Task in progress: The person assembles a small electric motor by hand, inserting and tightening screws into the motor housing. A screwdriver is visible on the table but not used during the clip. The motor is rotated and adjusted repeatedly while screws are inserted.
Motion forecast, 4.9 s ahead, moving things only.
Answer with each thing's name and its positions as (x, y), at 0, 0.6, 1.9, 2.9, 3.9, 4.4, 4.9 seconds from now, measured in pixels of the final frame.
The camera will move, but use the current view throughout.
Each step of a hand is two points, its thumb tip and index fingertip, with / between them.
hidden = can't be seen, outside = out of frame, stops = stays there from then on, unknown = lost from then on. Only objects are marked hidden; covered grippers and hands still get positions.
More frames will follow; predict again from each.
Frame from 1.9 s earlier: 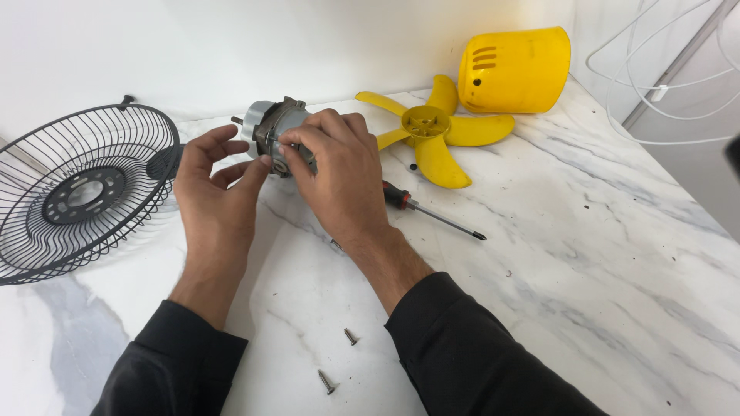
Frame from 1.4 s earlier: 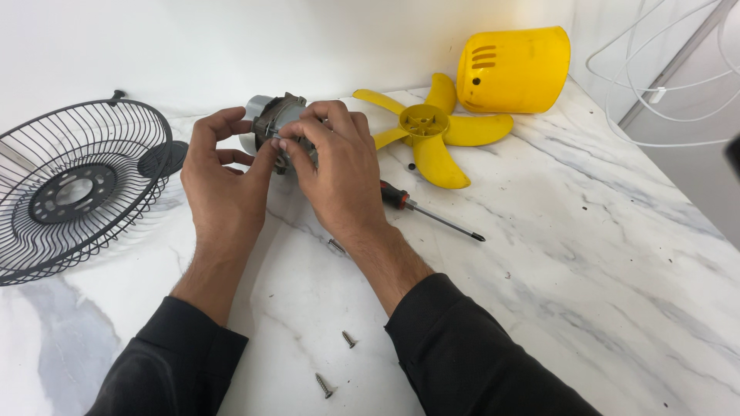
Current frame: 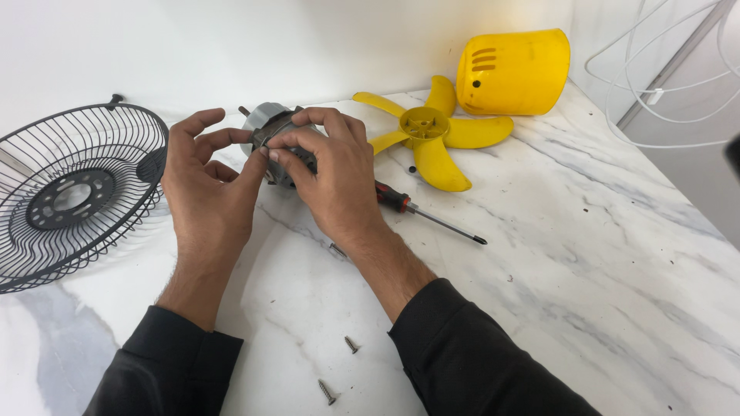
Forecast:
left hand: (262, 156)/(217, 121) (262, 158)/(216, 124) (260, 160)/(212, 131) (258, 161)/(219, 137) (255, 158)/(235, 147) (271, 156)/(249, 145) (260, 158)/(241, 146)

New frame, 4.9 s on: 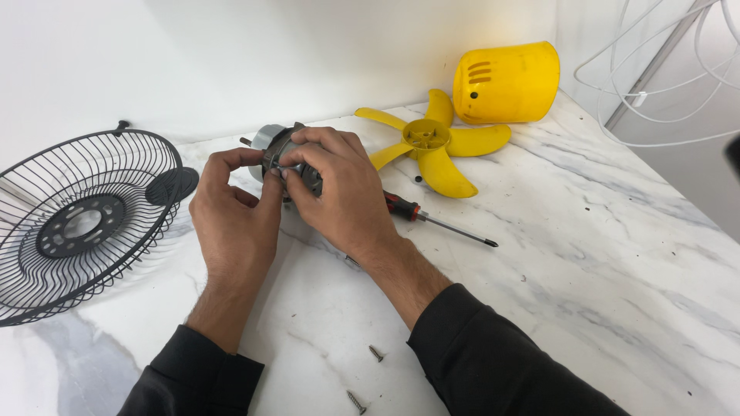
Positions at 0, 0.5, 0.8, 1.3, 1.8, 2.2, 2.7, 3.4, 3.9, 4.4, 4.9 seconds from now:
left hand: (277, 174)/(259, 163) (276, 175)/(264, 164) (274, 174)/(262, 164) (272, 174)/(262, 166) (263, 185)/(252, 171) (298, 211)/(290, 210) (292, 221)/(302, 225) (344, 275)/(333, 239) (355, 291)/(346, 253) (352, 305)/(344, 261) outside/(405, 272)
right hand: (288, 176)/(286, 165) (298, 168)/(294, 159) (312, 167)/(313, 159) (311, 175)/(309, 163) (315, 181)/(314, 170) (315, 189)/(319, 179) (342, 186)/(342, 178) (343, 191)/(343, 184) (340, 187)/(342, 184) (339, 185)/(341, 182) (350, 186)/(351, 183)

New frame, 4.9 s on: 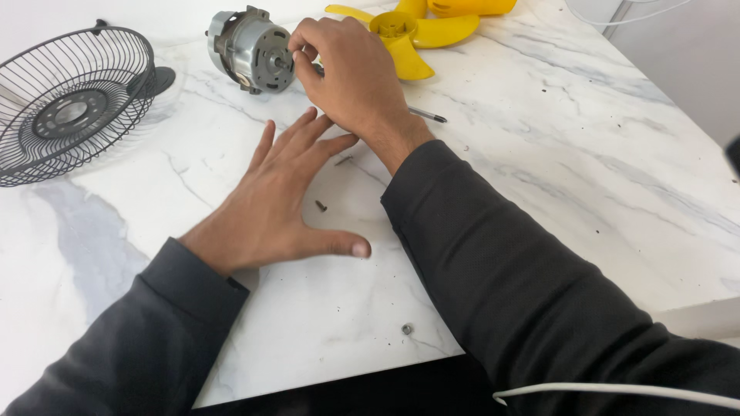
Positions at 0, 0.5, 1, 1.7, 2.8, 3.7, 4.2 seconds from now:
left hand: (367, 259)/(351, 137) (397, 252)/(365, 147) (342, 130)/(302, 54) (246, 56)/(241, 48) (222, 44)/(216, 31) (215, 46)/(213, 36) (214, 40)/(212, 34)
right hand: (298, 56)/(299, 53) (312, 40)/(313, 37) (307, 41)/(307, 31) (312, 71)/(316, 66) (312, 113)/(315, 114) (308, 112)/(309, 104) (230, 40)/(235, 34)

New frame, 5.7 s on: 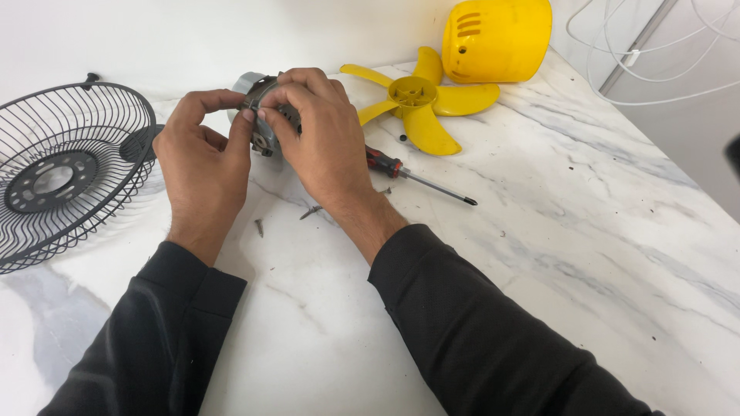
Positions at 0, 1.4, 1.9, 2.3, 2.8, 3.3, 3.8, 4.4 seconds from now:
thin silver bolt: (254, 109) hidden hidden hidden (259, 116) (270, 115) (272, 111) (279, 109)
left hand: (249, 116)/(239, 110) (247, 117)/(240, 110) (249, 114)/(245, 107) (249, 113)/(250, 102) (253, 120)/(241, 102) (259, 120)/(243, 104) (266, 118)/(253, 110) (267, 120)/(256, 107)
right hand: (261, 115)/(271, 106) (258, 126)/(264, 114) (257, 125)/(263, 112) (260, 123)/(272, 108) (266, 123)/(274, 116) (277, 124)/(280, 115) (279, 120)/(282, 108) (282, 118)/(284, 104)

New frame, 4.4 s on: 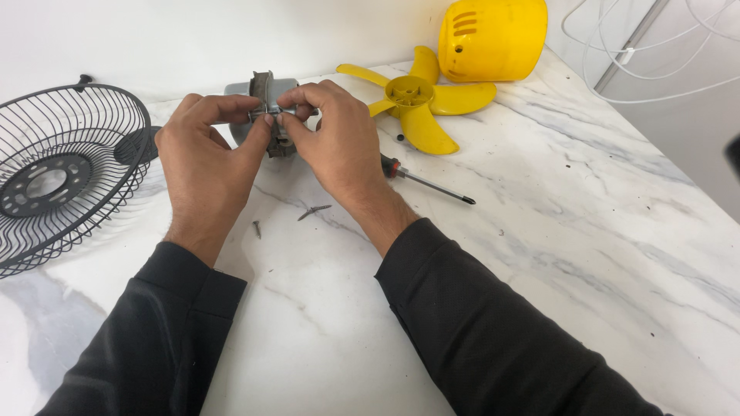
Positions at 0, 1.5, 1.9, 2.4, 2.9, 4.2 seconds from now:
left hand: (266, 121)/(254, 107) (210, 96)/(211, 79) (256, 116)/(230, 84) (284, 134)/(246, 87) (288, 118)/(239, 90) (279, 121)/(236, 92)
right hand: (281, 119)/(283, 105) (283, 120)/(286, 113) (290, 116)/(292, 105) (291, 110)/(291, 99) (293, 107)/(291, 99) (288, 112)/(285, 99)

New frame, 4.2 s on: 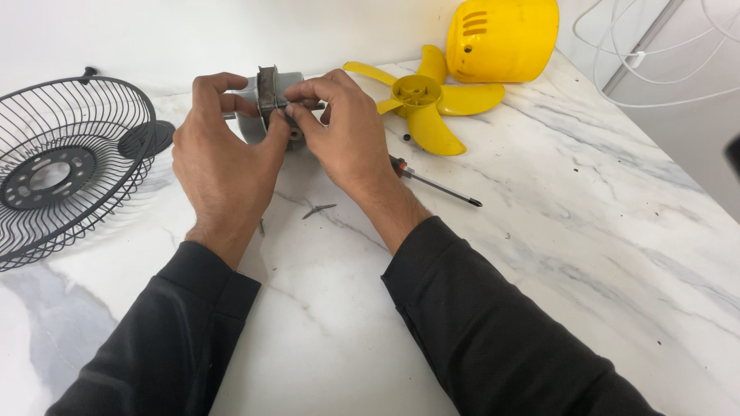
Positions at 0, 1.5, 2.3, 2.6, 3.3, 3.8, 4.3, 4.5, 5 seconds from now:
left hand: (280, 118)/(237, 87) (276, 116)/(236, 87) (276, 115)/(236, 89) (275, 114)/(238, 92) (275, 116)/(243, 94) (272, 114)/(240, 92) (269, 110)/(253, 92) stops
right hand: (290, 109)/(287, 95) (287, 111)/(285, 99) (289, 112)/(290, 98) (285, 112)/(286, 101) (283, 116)/(281, 100) (284, 120)/(282, 99) (282, 123)/(284, 99) (281, 119)/(285, 98) (279, 122)/(285, 111)

